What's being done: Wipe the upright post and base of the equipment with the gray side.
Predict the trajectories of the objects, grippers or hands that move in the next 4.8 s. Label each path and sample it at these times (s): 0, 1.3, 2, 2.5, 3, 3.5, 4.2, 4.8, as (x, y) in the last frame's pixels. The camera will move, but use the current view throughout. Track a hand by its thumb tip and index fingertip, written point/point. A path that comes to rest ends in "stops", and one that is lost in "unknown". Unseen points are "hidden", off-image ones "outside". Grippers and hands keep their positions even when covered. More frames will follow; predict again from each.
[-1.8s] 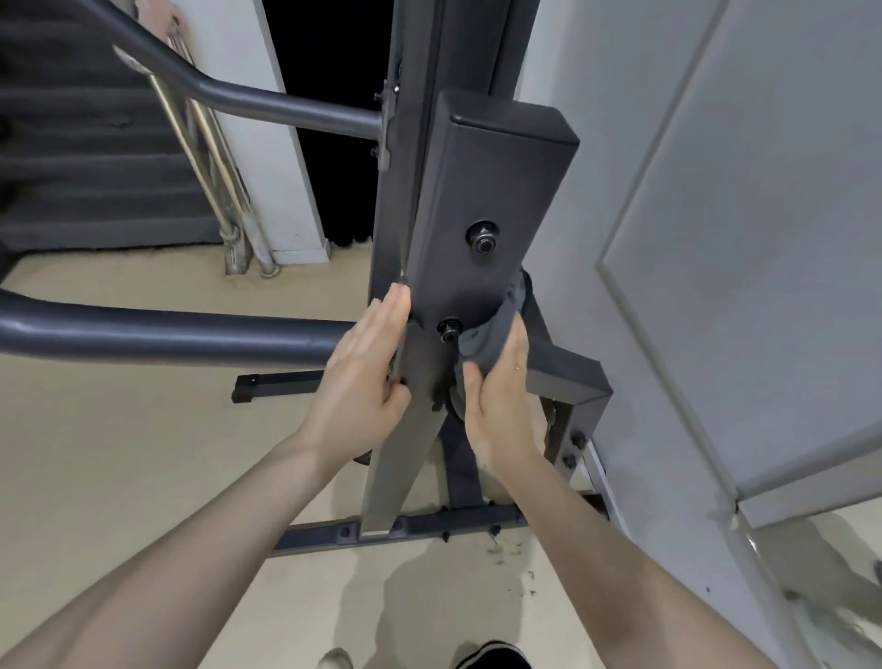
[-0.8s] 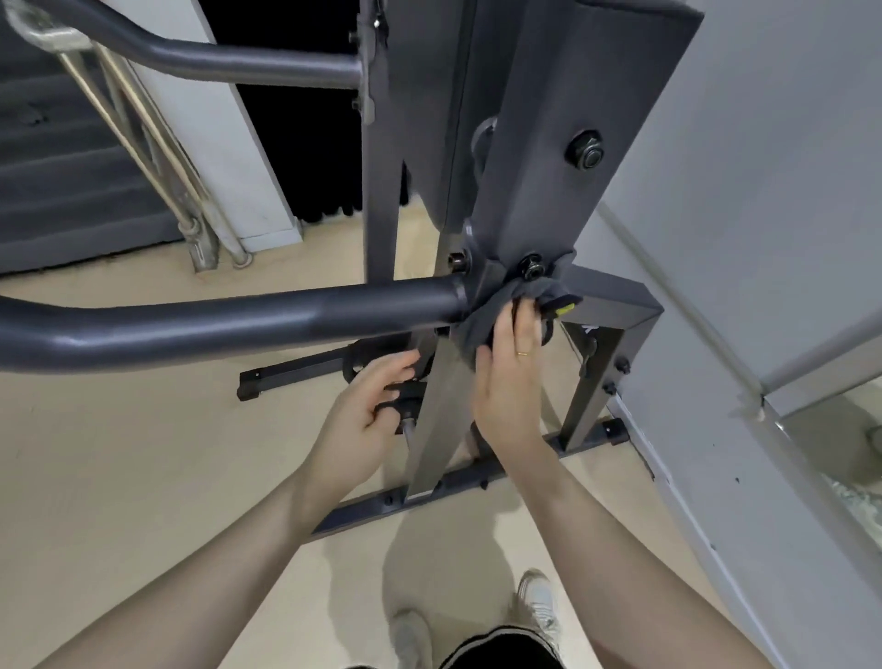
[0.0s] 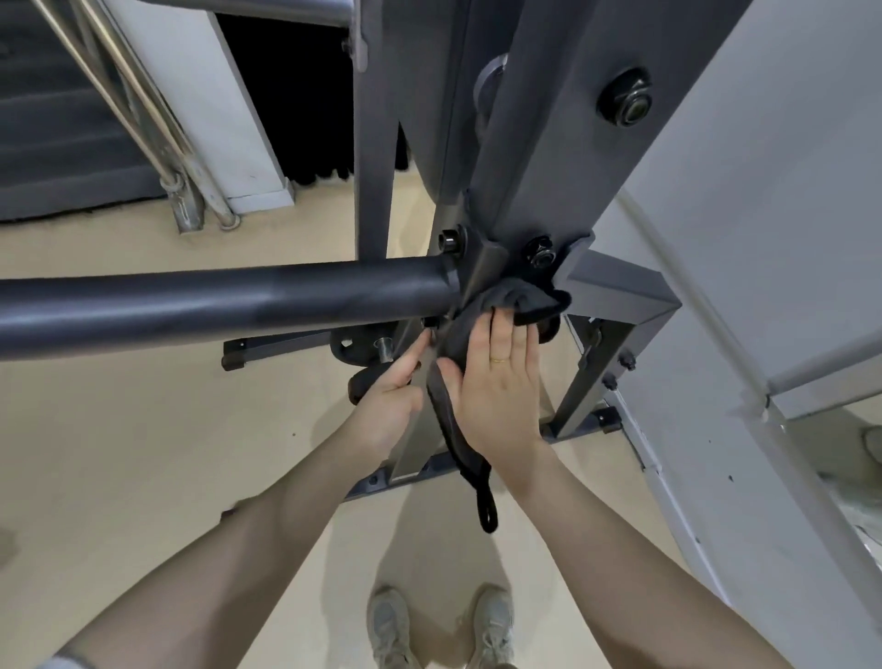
gray cleaning cloth: (485, 312) (396, 487) (423, 428) (485, 334) (481, 358) (470, 348) (449, 368) (430, 345)
left hand: (417, 408)/(431, 334) (403, 465)/(393, 449) (386, 385)/(439, 401) (404, 343)/(416, 318) (428, 393)/(426, 350) (434, 400)/(429, 362) (410, 403)/(413, 386) (424, 410)/(416, 378)
right hand: (448, 345)/(485, 306) (432, 478)/(421, 445) (385, 481)/(422, 415) (481, 341)/(504, 290) (474, 362)/(465, 343) (455, 358)/(441, 341) (448, 375)/(437, 375) (405, 365)/(421, 355)

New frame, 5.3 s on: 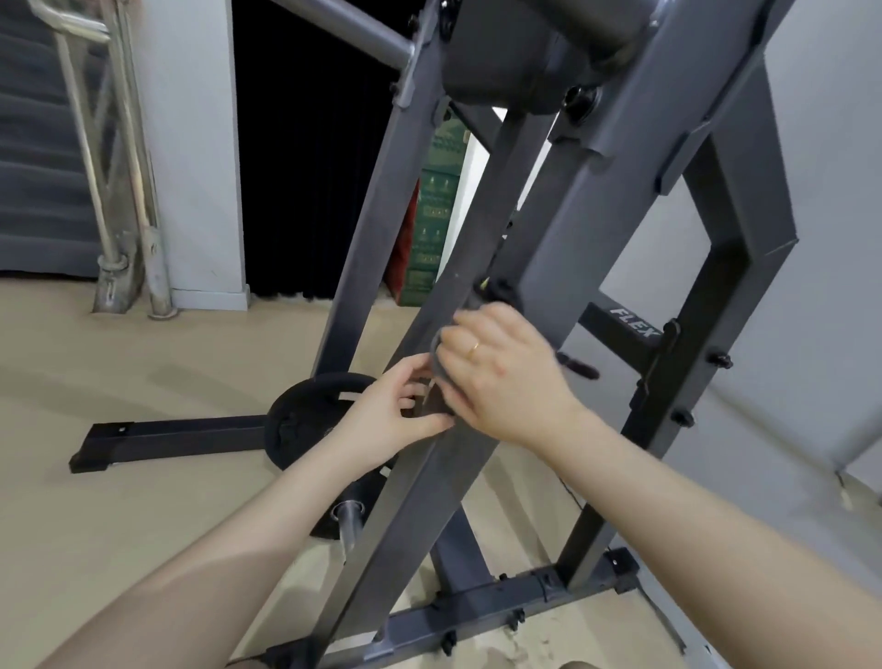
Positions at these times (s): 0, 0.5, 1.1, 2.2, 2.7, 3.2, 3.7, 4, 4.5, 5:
gray cleaning cloth: (475, 320) (485, 360) (511, 347) (454, 435) (433, 478) (426, 469) (427, 399) (437, 420) (464, 445) (454, 477)
left hand: (454, 419)/(443, 363) (446, 429)/(416, 343) (437, 439)/(439, 377) (419, 468)/(413, 400) (411, 501)/(411, 435) (411, 498)/(408, 440) (409, 502)/(408, 452) (403, 498)/(409, 458) (409, 501)/(401, 449) (407, 502)/(403, 446)
right hand: (441, 353)/(454, 347) (473, 395)/(460, 366) (502, 372)/(503, 345) (436, 451)/(430, 426) (440, 497)/(411, 479) (440, 477)/(407, 459) (418, 422)/(427, 401) (381, 485)/(413, 443) (437, 476)/(440, 443) (436, 509)/(432, 472)

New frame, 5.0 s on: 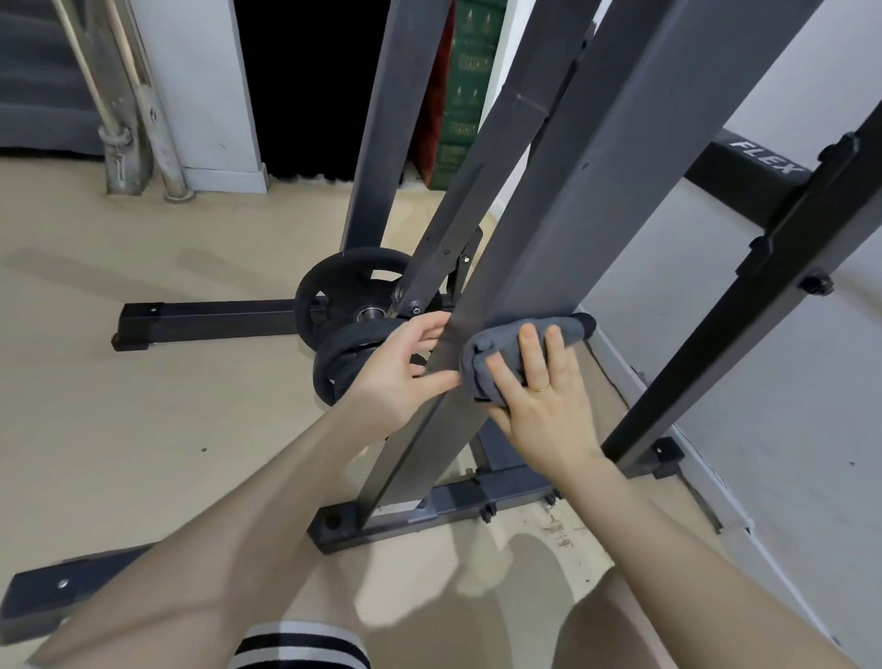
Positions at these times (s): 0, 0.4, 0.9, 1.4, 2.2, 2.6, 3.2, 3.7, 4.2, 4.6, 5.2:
gray cleaning cloth: (513, 348) (474, 377) (441, 351) (422, 371) (437, 374) (446, 392) (404, 443) (430, 451) (421, 438) (408, 451) (378, 477)
left hand: (458, 373)/(451, 311) (435, 387)/(448, 319) (386, 327)/(424, 329) (369, 396)/(384, 365) (414, 467)/(410, 426) (393, 472)/(403, 418) (379, 491)/(399, 435) (370, 509)/(401, 437) (364, 513)/(392, 460) (333, 504)/(348, 472) (306, 535)/(312, 499)
right hand: (488, 384)/(488, 340) (483, 403)/(452, 374) (446, 394)/(428, 362) (445, 412)/(433, 381) (423, 412)/(429, 386) (435, 412)/(418, 385) (367, 485)/(396, 431) (382, 466)/(478, 425) (389, 448)/(406, 419) (383, 485)/(377, 454) (358, 523)/(343, 488)

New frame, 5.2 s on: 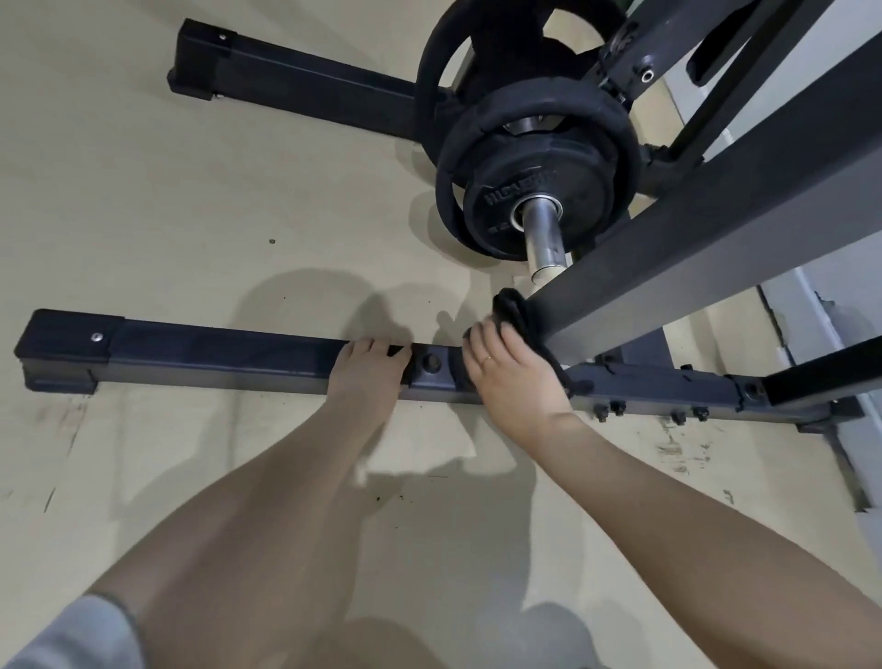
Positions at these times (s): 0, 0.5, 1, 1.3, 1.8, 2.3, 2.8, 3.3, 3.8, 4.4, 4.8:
gray cleaning cloth: (518, 320) (493, 341) (625, 271) (617, 305) (550, 348) (496, 383) (471, 339) (482, 336) (523, 407) (668, 325) (742, 288)
left hand: (395, 370)/(407, 330) (388, 362)/(407, 329) (429, 345)/(438, 322) (558, 295)/(585, 281) (522, 298)/(555, 297) (482, 314)/(517, 326) (388, 352)/(399, 330) (358, 385)/(375, 348) (397, 372)/(408, 335) (567, 317)/(603, 250) (722, 236)/(736, 122)
right hand: (480, 371)/(461, 323) (464, 383)/(445, 346) (636, 293)/(622, 228) (572, 300)/(657, 276) (511, 341)/(617, 316) (493, 386)/(553, 358) (497, 360)/(468, 347) (514, 359)/(504, 343) (559, 429)/(519, 399) (669, 327)/(699, 275) (734, 280)/(775, 195)

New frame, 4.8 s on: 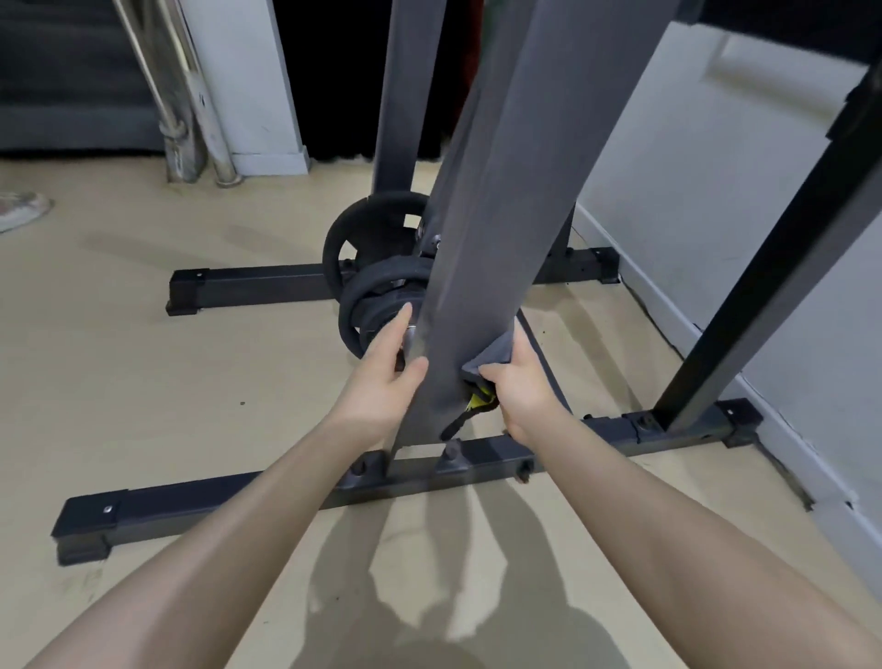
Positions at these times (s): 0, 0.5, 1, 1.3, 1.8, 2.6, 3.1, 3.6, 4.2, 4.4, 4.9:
gray cleaning cloth: (488, 367) (561, 222) (540, 223) (424, 292) (464, 210) outside outside hidden outside hidden hidden
left hand: (423, 352)/(414, 296) (510, 170)/(492, 69) (419, 293)/(429, 218) (331, 361)/(347, 310) (365, 356)/(379, 314) (525, 123)/(490, 89) outside unknown
right hand: (473, 365)/(491, 309) (531, 211)/(560, 158) (548, 266)/(527, 210) (410, 349)/(406, 316) (423, 251)/(465, 243) outside outside unknown

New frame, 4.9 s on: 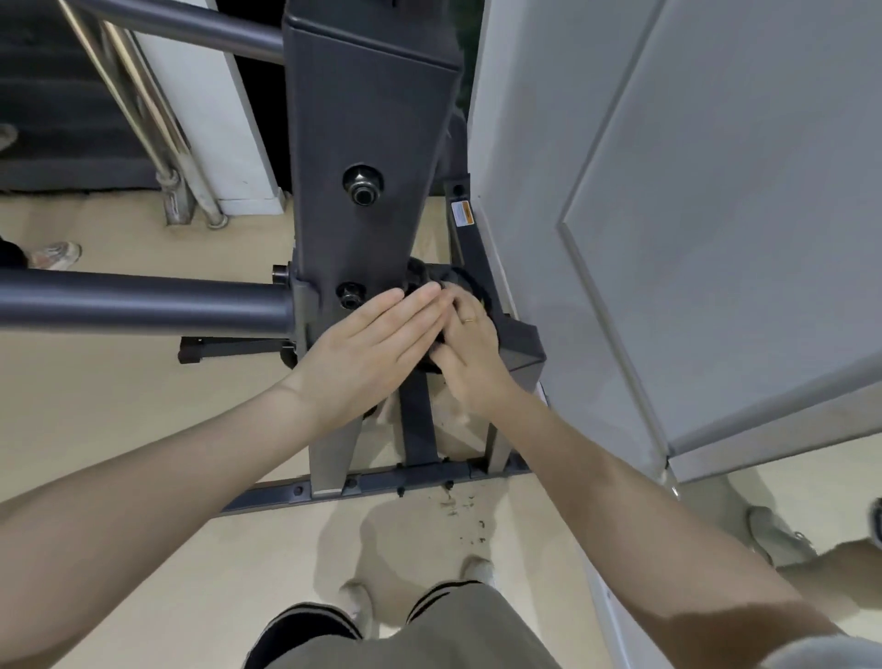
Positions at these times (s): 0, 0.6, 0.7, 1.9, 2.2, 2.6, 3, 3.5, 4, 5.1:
gray cleaning cloth: (458, 290) (484, 334) (509, 338) (437, 318) (490, 332) (523, 344) (525, 350) (527, 368) (519, 341) (536, 356)
left hand: (405, 327)/(437, 288) (432, 322)/(440, 304) (434, 323)/(441, 306) (358, 319)/(412, 284) (377, 343)/(425, 307) (440, 341)/(460, 310) (471, 361)/(461, 317) (463, 348)/(474, 324) (467, 320)/(476, 302) (514, 391)/(522, 378)
right hand: (430, 339)/(427, 290) (482, 369)/(490, 308) (500, 373)/(510, 316) (401, 351)/(436, 287) (465, 363)/(491, 317) (501, 381)/(516, 323) (506, 387)/(510, 332) (510, 394)/(510, 345) (497, 368)/(498, 324) (507, 390)/(513, 336)

